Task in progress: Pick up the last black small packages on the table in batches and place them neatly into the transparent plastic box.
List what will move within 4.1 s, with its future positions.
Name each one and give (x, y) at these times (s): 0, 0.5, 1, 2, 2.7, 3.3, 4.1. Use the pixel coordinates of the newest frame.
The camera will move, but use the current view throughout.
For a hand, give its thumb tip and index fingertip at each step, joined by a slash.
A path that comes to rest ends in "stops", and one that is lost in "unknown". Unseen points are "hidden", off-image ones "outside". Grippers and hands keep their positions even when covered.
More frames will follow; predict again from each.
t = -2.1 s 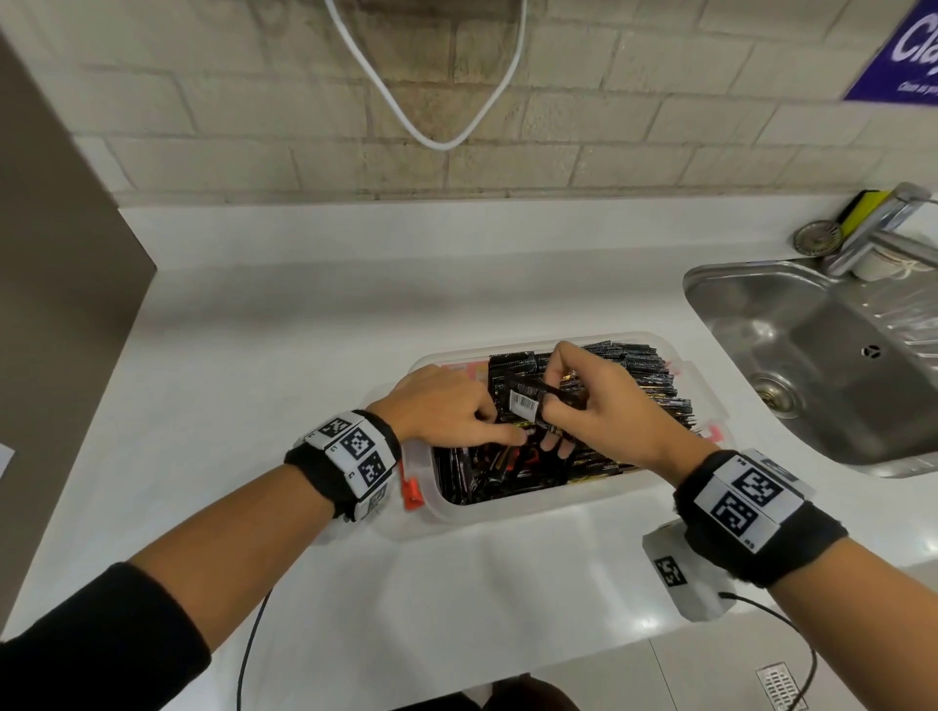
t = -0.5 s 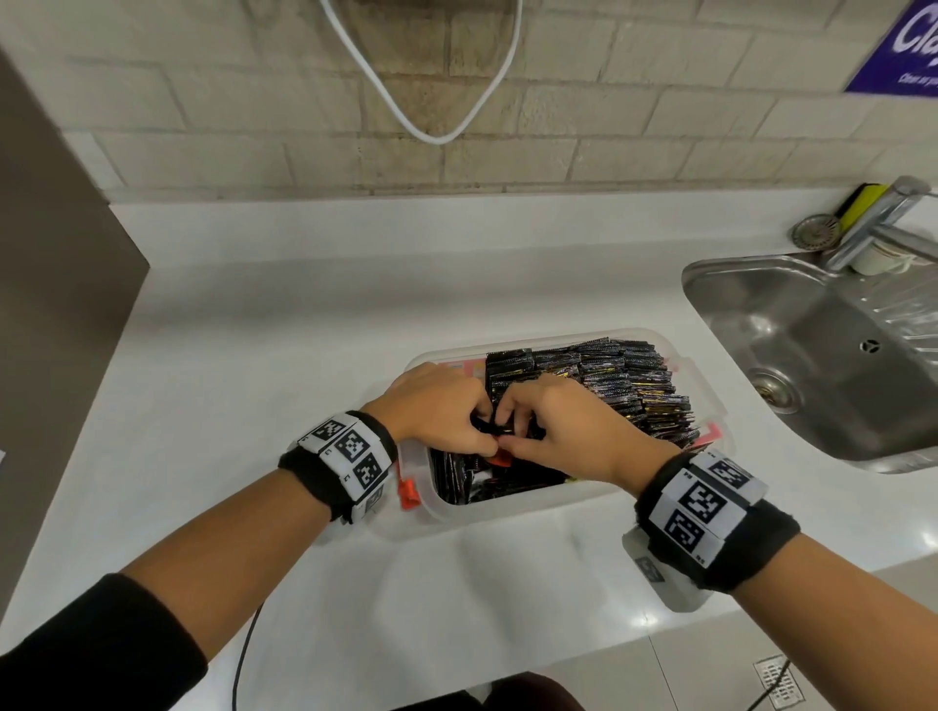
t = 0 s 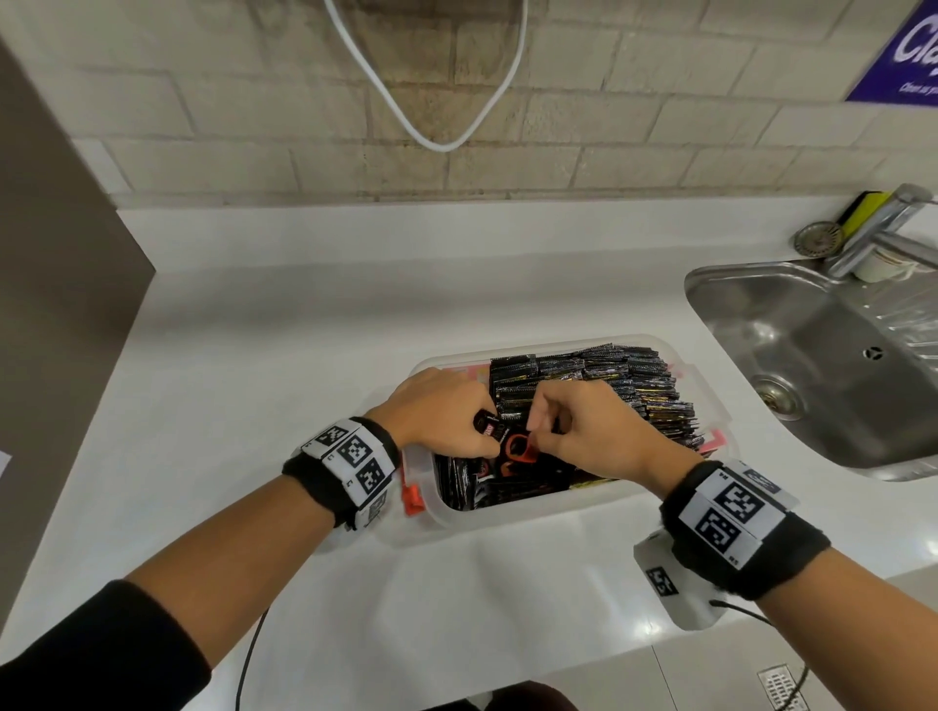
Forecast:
left hand: (494, 444)/(459, 432) (495, 445)/(467, 436) (501, 445)/(486, 443) (502, 443)/(488, 447) (530, 487)/(522, 475) (506, 484)/(501, 468) (489, 454)/(511, 464)
right hand: (535, 438)/(533, 433) (511, 421)/(509, 413) (527, 437)/(523, 409) (514, 444)/(498, 388) (535, 437)/(500, 390) stops

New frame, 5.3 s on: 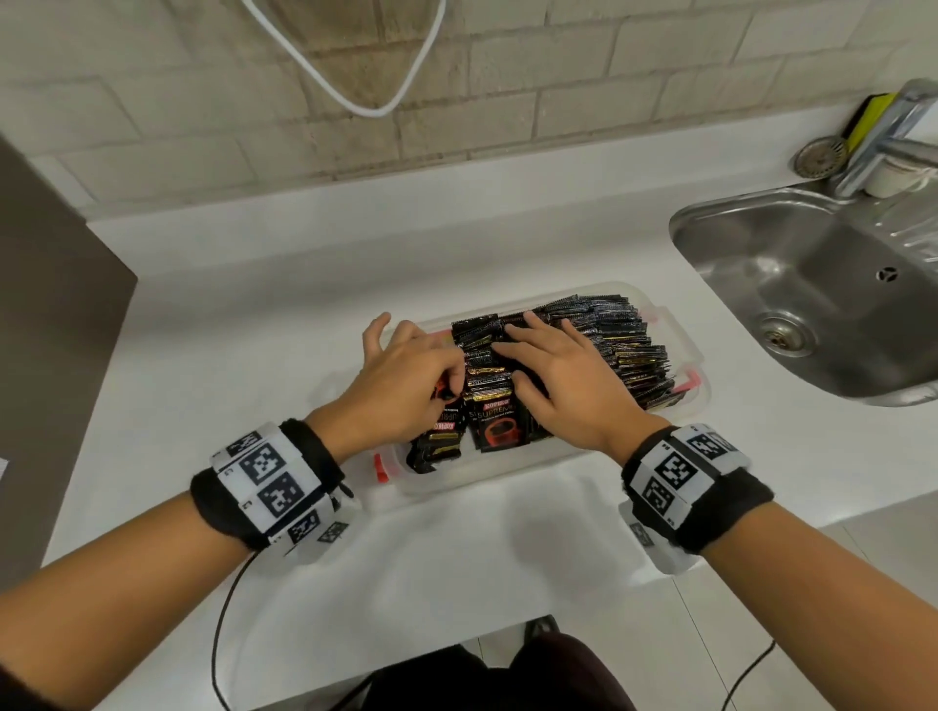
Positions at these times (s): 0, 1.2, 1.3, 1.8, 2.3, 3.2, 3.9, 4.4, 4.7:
black coffee sachet with red cup print: (444, 390) (465, 367) (470, 378) (481, 416) hidden hidden hidden hidden hidden
black coffee sachet with red cup print: hidden (537, 327) (543, 329) (530, 362) (504, 385) (484, 405) hidden hidden hidden
left hand: (437, 399)/(456, 389) (464, 349)/(459, 328) (465, 366)/(454, 348) (471, 411)/(484, 382) (491, 431)/(472, 415) (479, 407)/(472, 401) (468, 418)/(454, 395) (443, 390)/(438, 378) (451, 340)/(451, 315)
right hand: (516, 372)/(493, 341) (553, 341)/(550, 327) (562, 341)/(561, 315) (552, 340)/(538, 303) (527, 360)/(506, 336) (493, 405)/(469, 374) (501, 402)/(473, 386) (505, 404)/(475, 388) (518, 376)/(490, 359)

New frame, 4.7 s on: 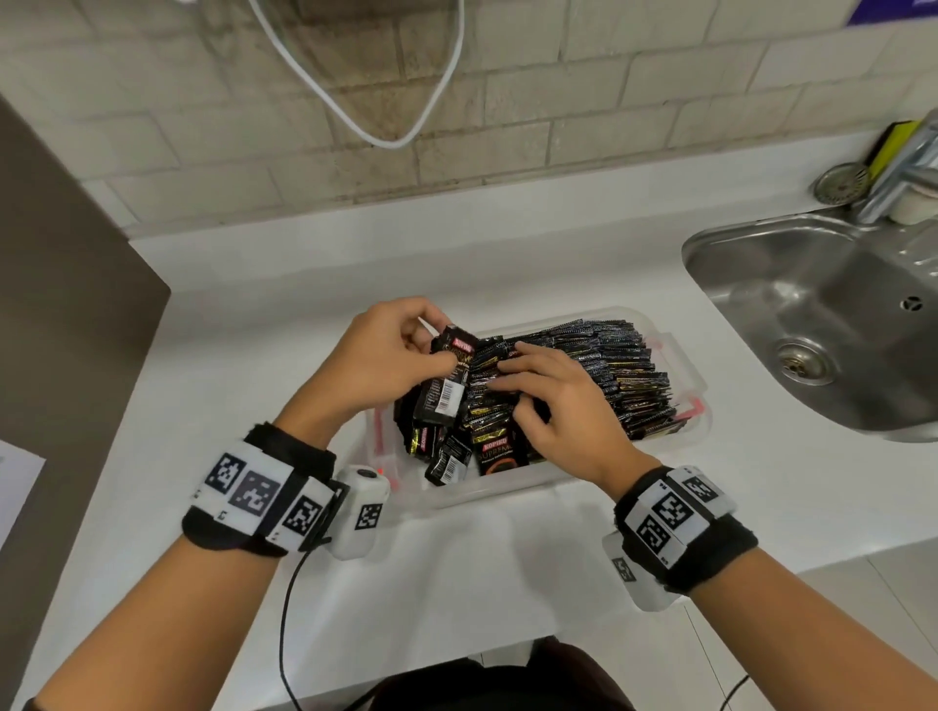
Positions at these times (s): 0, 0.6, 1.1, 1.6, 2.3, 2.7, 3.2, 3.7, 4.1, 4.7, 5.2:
small bunch of black coffee sachets: (446, 380) (523, 369) (587, 362) (568, 359) (547, 355) (563, 357) (529, 387) (503, 409) (491, 416) hidden hidden
black coffee sachet with red cup print: hidden hidden (492, 377) (500, 410) (513, 354) (509, 423) (495, 455) (495, 455) hidden hidden hidden
black coffee sachet with red cup print: hidden hidden hidden hidden hidden hidden hidden hidden hidden (455, 384) (435, 351)
left hand: (454, 361)/(454, 338) (523, 336)/(525, 320) (484, 362)/(488, 335) (486, 447)/(487, 425) (509, 342)/(508, 326) (489, 411)/(488, 401) (471, 426)/(475, 428) (463, 427)/(481, 432) (441, 386)/(459, 378) (464, 392)/(464, 377) (433, 357)/(424, 353)
right hand: (519, 398)/(493, 380) (511, 375)/(497, 339) (571, 362)/(549, 333) (561, 360)/(547, 339) (514, 371)/(520, 330) (556, 351)/(547, 329) (534, 367)/(527, 344) (513, 387)/(505, 368) (493, 439)/(494, 436) (482, 436)/(476, 379) (485, 427)/(484, 374)

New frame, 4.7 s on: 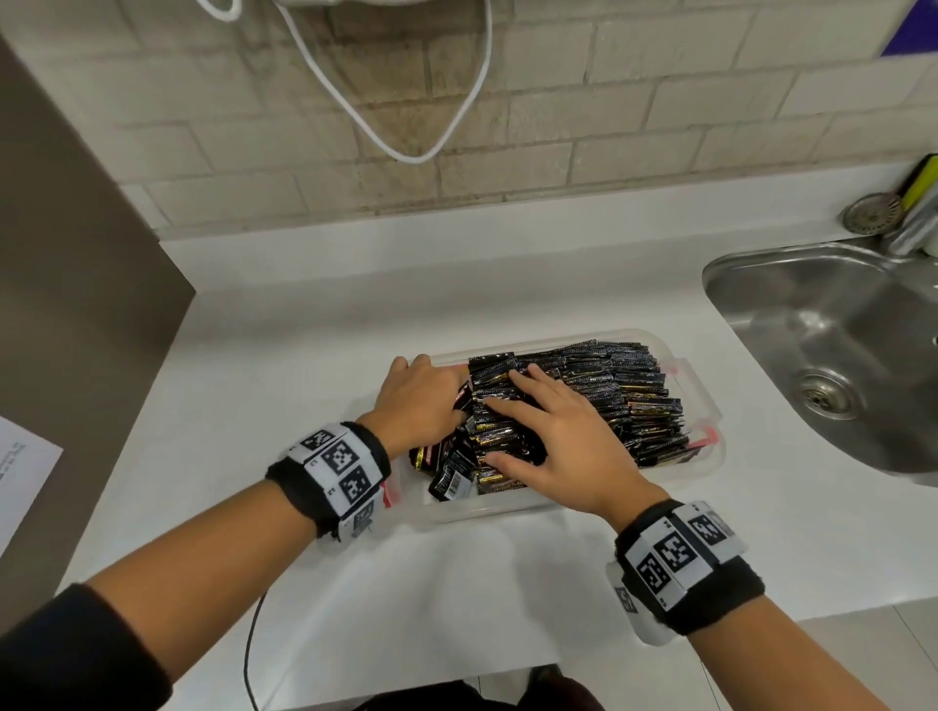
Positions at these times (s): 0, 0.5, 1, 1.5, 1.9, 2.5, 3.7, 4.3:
black coffee sachet with red cup print: (463, 399) (445, 364) (484, 362) (505, 351) (502, 390) (505, 436) hidden hidden
black coffee sachet with barcode label: hidden (462, 348) (521, 353) (558, 371) (593, 373) (594, 376) (589, 394) (611, 412)
left hand: (471, 407)/(472, 392) (442, 370)/(433, 366) (480, 362)/(476, 350) (489, 347)/(498, 332) (467, 368)/(504, 368) (495, 429)/(517, 388) (540, 407)/(583, 335) (606, 410)/(603, 397)
right hand: (486, 453)/(484, 394) (490, 444)/(492, 390) (521, 366)/(520, 327) (576, 375)/(559, 348) (607, 367)/(607, 359) (606, 367)/(611, 360) (598, 384)/(590, 357) (650, 448)/(627, 393)

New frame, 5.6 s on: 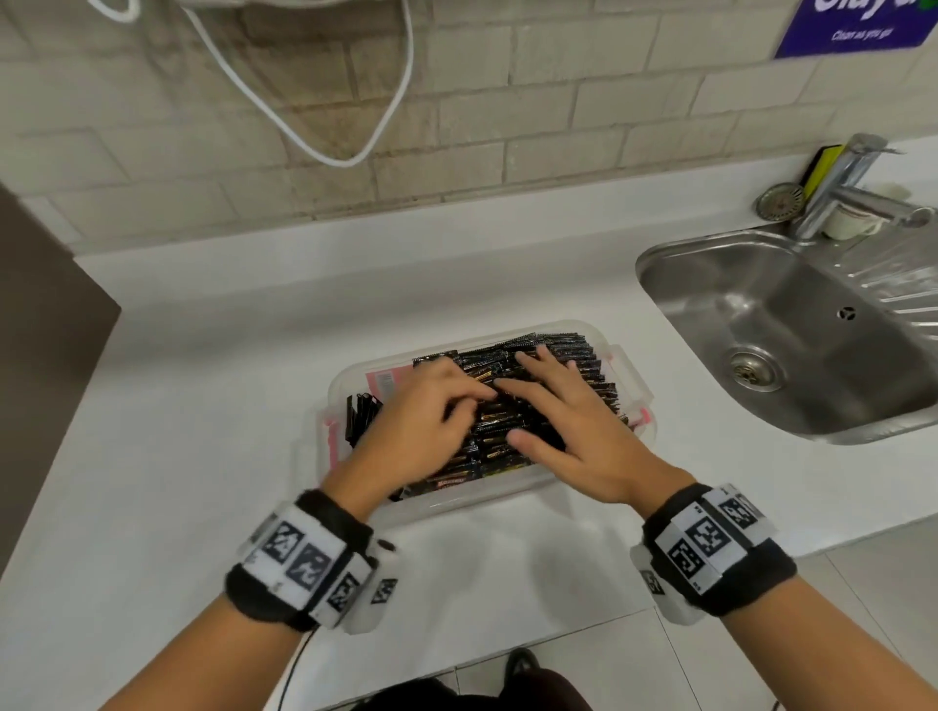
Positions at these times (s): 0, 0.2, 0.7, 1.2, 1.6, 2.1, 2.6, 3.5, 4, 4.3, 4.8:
black coffee sachet with red cup print: hidden hidden hidden (402, 397) (386, 368) (390, 334) (444, 315) (419, 296) (427, 398) (426, 421) (453, 460)
small stack of black coffee sachets: hidden hidden hidden hidden (376, 398) (393, 374) (444, 356) (489, 329) (512, 323) stops
left hand: (477, 398)/(497, 389) (395, 399)/(410, 380) (422, 466)/(410, 429) (401, 411)/(402, 385) (392, 368)/(381, 342) (395, 333)/(396, 303) (448, 319)/(443, 288) (419, 305)/(404, 295) (409, 391)/(431, 399) (427, 439)/(435, 401) (447, 480)/(445, 448)
right hand: (512, 431)/(498, 380) (465, 469)/(450, 390) (447, 455)/(432, 394) (447, 454)/(436, 393) (443, 465)/(440, 385) (438, 399)/(457, 326) (452, 346)/(463, 299) (474, 350)/(486, 305) (500, 340)/(510, 312) (508, 341)/(520, 315) (506, 341)/(517, 315)

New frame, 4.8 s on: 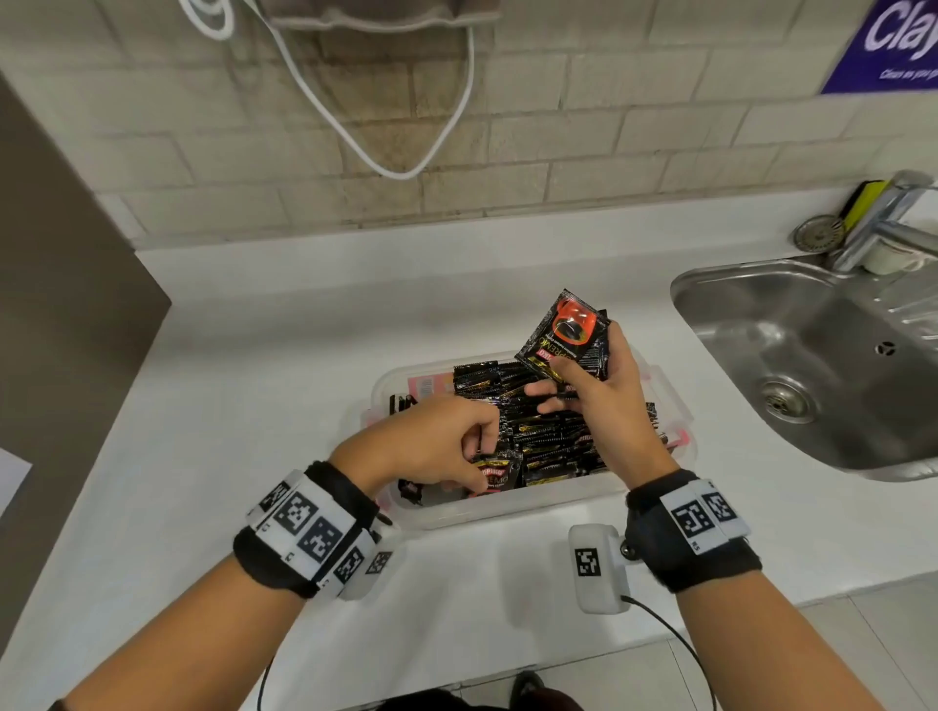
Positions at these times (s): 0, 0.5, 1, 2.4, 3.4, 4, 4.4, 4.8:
small stack of black coffee sachets: (566, 339) (552, 343) (544, 348) (546, 452) (600, 379) (604, 399) (608, 422) (592, 406)
left hand: (488, 487)/(487, 455) (488, 486)/(479, 484) (514, 370)/(492, 351) (535, 450)/(538, 430) (574, 395)/(569, 368) (592, 407)/(598, 406) (611, 385)/(625, 353) (575, 387)/(582, 372)
right hand: (554, 353)/(566, 329) (538, 359)/(551, 333) (526, 369)/(536, 332) (557, 447)/(555, 361) (602, 395)/(590, 374) (615, 369)/(599, 361) (616, 395)/(613, 354) (632, 440)/(618, 389)

